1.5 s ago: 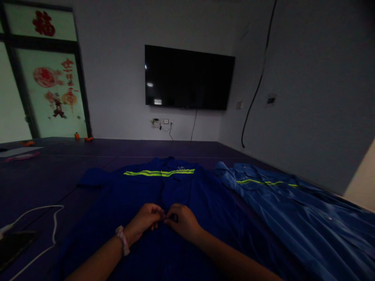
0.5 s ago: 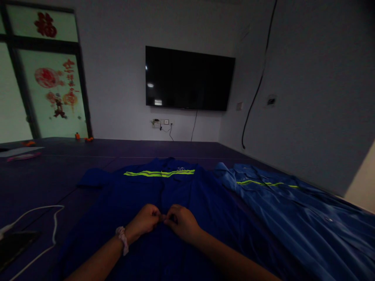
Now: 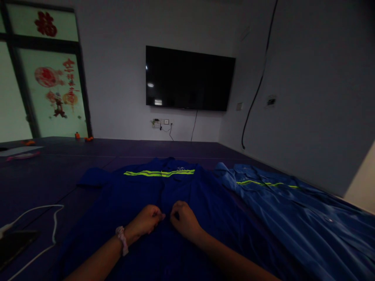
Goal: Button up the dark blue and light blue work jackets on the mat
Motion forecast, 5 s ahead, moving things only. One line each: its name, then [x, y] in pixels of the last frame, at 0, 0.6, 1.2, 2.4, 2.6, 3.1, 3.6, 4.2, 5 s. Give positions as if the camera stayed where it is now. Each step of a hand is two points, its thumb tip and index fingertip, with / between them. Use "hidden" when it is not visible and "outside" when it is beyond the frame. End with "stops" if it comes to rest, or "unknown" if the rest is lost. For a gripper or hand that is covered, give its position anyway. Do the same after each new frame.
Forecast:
left hand: [168, 215]/[160, 220] [169, 213]/[161, 220] [169, 213]/[161, 220] [165, 221]/[164, 224] [165, 222]/[165, 224] [165, 222]/[165, 227] [164, 222]/[165, 227] [165, 221]/[167, 225] [164, 221]/[168, 224]
right hand: [172, 216]/[169, 219] [165, 223]/[166, 221] [166, 223]/[167, 223] [171, 221]/[167, 223] stops

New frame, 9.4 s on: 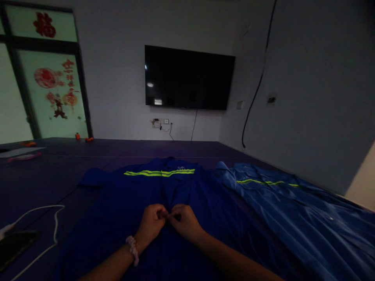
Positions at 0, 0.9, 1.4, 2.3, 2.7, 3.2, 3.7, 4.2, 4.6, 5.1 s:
left hand: [165, 218]/[169, 221] [164, 221]/[168, 219] [165, 220]/[167, 217] [170, 220]/[167, 211] [170, 220]/[168, 216] [172, 223]/[169, 215] [175, 237]/[169, 224] outside/[164, 263] [178, 278]/[162, 269] [175, 256]/[165, 248]

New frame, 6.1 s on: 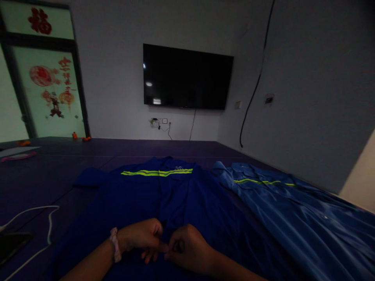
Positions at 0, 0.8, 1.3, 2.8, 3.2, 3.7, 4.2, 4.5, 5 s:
left hand: [171, 252]/[158, 258] [163, 267]/[156, 259] [167, 267]/[159, 264] [170, 263]/[158, 267] [167, 265]/[159, 266] [166, 263]/[156, 262] [163, 269]/[159, 264] outside/[157, 267] outside/[157, 267]
right hand: [166, 260]/[170, 258] [164, 267]/[169, 261] [162, 273]/[167, 267] [162, 270]/[167, 265] [164, 268]/[169, 266] [168, 267]/[170, 266] [166, 268]/[168, 268] [170, 265]/[167, 270] [171, 266]/[169, 269]

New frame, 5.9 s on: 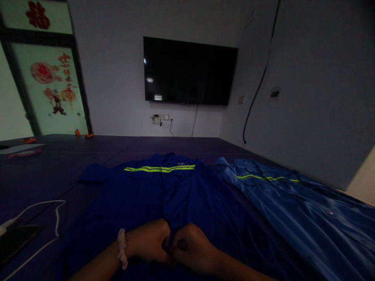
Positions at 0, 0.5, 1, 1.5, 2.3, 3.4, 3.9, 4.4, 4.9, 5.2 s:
left hand: [172, 266]/[160, 258] [173, 264]/[161, 262] [169, 264]/[165, 254] [174, 276]/[163, 262] [168, 260]/[156, 251] [164, 260]/[159, 257] [166, 260]/[158, 260] [168, 263]/[159, 262] [167, 273]/[161, 262] [166, 267]/[158, 261]
right hand: [176, 253]/[171, 259] [177, 254]/[172, 260] [177, 254]/[176, 260] [173, 257]/[171, 262] [166, 262]/[166, 247] [176, 263]/[169, 251] [170, 272]/[170, 251] [169, 274]/[171, 251] [169, 270]/[169, 252] [170, 265]/[171, 252]

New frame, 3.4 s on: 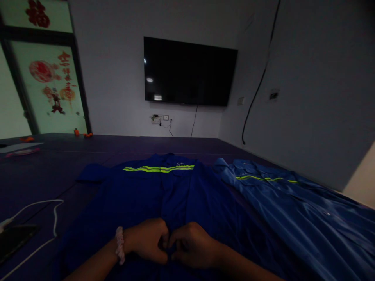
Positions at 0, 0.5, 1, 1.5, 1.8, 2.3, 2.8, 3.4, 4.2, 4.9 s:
left hand: [163, 260]/[157, 257] [164, 260]/[157, 260] [167, 263]/[157, 262] [165, 273]/[160, 262] [165, 267]/[156, 261] [163, 264]/[157, 263] [163, 265]/[159, 267] [161, 260]/[159, 260] outside/[157, 263] [160, 259]/[165, 261]
right hand: [174, 263]/[167, 251] [168, 272]/[168, 251] [167, 274]/[169, 251] [167, 270]/[168, 252] [168, 265]/[169, 252] [170, 261]/[171, 255] [173, 261]/[170, 255] [175, 259]/[171, 254] [173, 257]/[184, 258] [173, 252]/[174, 258]

